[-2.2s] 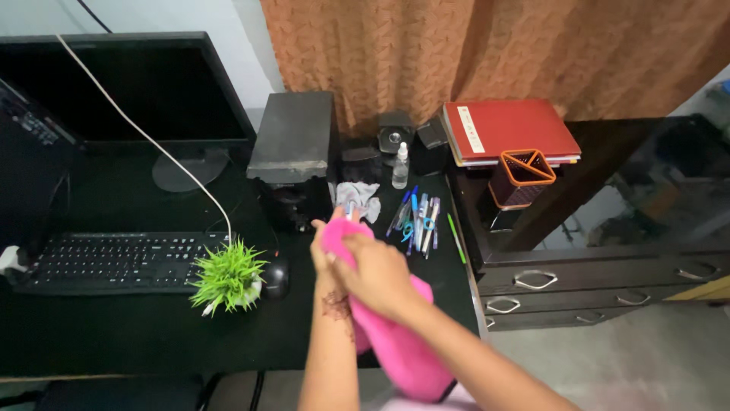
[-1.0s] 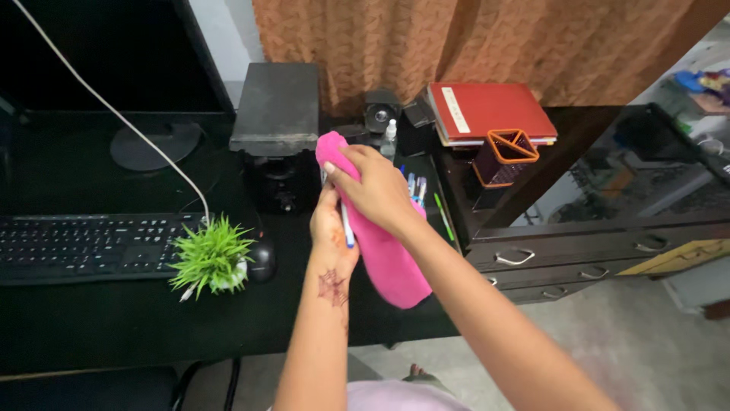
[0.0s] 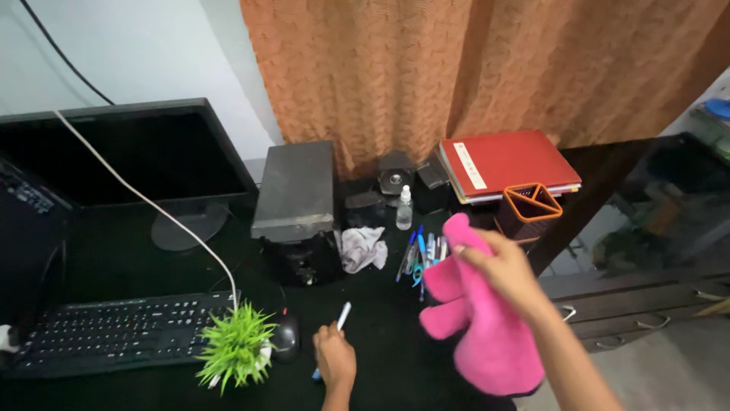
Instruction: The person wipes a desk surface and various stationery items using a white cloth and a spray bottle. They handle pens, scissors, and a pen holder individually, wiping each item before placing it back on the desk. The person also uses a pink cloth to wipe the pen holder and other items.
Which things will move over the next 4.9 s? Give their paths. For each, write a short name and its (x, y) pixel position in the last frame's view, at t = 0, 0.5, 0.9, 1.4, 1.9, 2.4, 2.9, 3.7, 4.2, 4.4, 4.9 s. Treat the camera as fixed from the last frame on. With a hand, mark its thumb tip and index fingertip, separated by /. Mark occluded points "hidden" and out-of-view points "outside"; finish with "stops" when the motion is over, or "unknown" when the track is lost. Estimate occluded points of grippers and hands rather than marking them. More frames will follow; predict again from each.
pink cloth: (488, 320) (520, 283) (514, 253) (520, 252) (475, 295) (419, 385) outside (405, 345) (434, 312) (441, 308) (481, 276)
white pen: (338, 326) (356, 321) (349, 313) stops
clear pen with blue cap: (405, 256) (405, 256) (405, 256) (410, 232) (383, 241) (345, 253) (335, 251) (341, 274) (343, 286) (350, 293) (346, 313)
left hand: (340, 332)/(335, 322) (364, 317)/(354, 310) (399, 248)/(401, 242) (406, 253)/(402, 244) (424, 235)/(433, 226) (354, 265)/(341, 242) (331, 266)/(322, 246) (375, 279)/(382, 284) (335, 305)/(342, 317) (340, 307)/(340, 309) (352, 311)/(340, 300)
right hand: (462, 252)/(461, 239) (495, 216)/(489, 213) (483, 202)/(477, 195) (490, 206)/(487, 202) (432, 231)/(434, 213) (368, 305)/(369, 278) (352, 334)/(343, 302) (379, 277)/(391, 239) (464, 238)/(474, 232) (460, 237)/(471, 230) (495, 208)/(502, 206)

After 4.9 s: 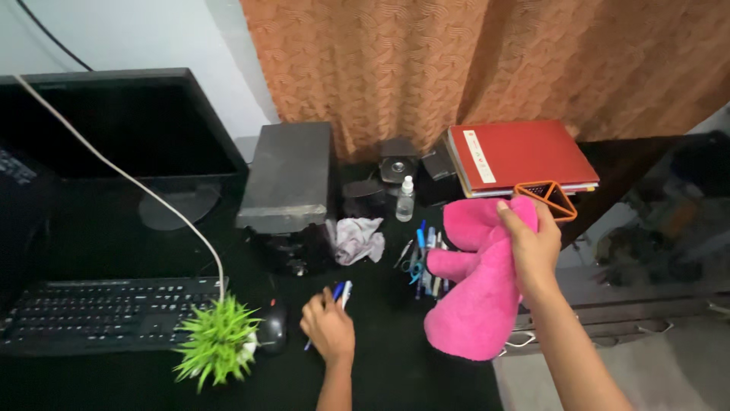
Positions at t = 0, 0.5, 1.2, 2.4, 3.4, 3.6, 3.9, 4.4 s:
pink cloth: (481, 280) (485, 248) (464, 279) (402, 382) (436, 300) (447, 288) (494, 247) (510, 266)
slim pale pen: hidden (402, 227) hidden hidden hidden hidden (325, 315) (325, 315)
left hand: (339, 302)/(326, 290) (400, 238)/(396, 228) (450, 237)/(458, 249) (311, 248)/(306, 239) (330, 306)/(317, 293) (335, 302)/(323, 291) (377, 246)/(367, 229) (399, 250)/(399, 239)
right hand: (504, 206)/(511, 202) (473, 193)/(482, 178) (439, 205)/(443, 212) (361, 305)/(356, 284) (419, 226)/(419, 216) (439, 216)/(438, 208) (502, 171)/(498, 170) (502, 193)/(503, 189)

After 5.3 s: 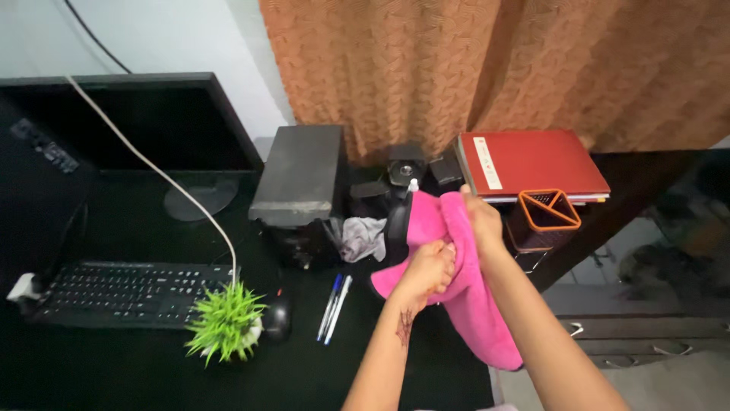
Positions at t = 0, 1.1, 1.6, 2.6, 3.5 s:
pink cloth: (456, 274) (412, 358) (454, 340) (481, 273) (507, 255)
gray pen with blue cap: hidden (329, 226) (326, 297) (317, 310) (317, 310)
left hand: (452, 252)/(452, 260) (338, 248)/(342, 240) (323, 308)/(319, 302) (350, 275)/(350, 263) (414, 243)/(407, 245)
right hand: (466, 187)/(458, 205) (375, 278)/(374, 270) (428, 267)/(424, 262) (486, 201)/(483, 198) (504, 184)/(498, 187)

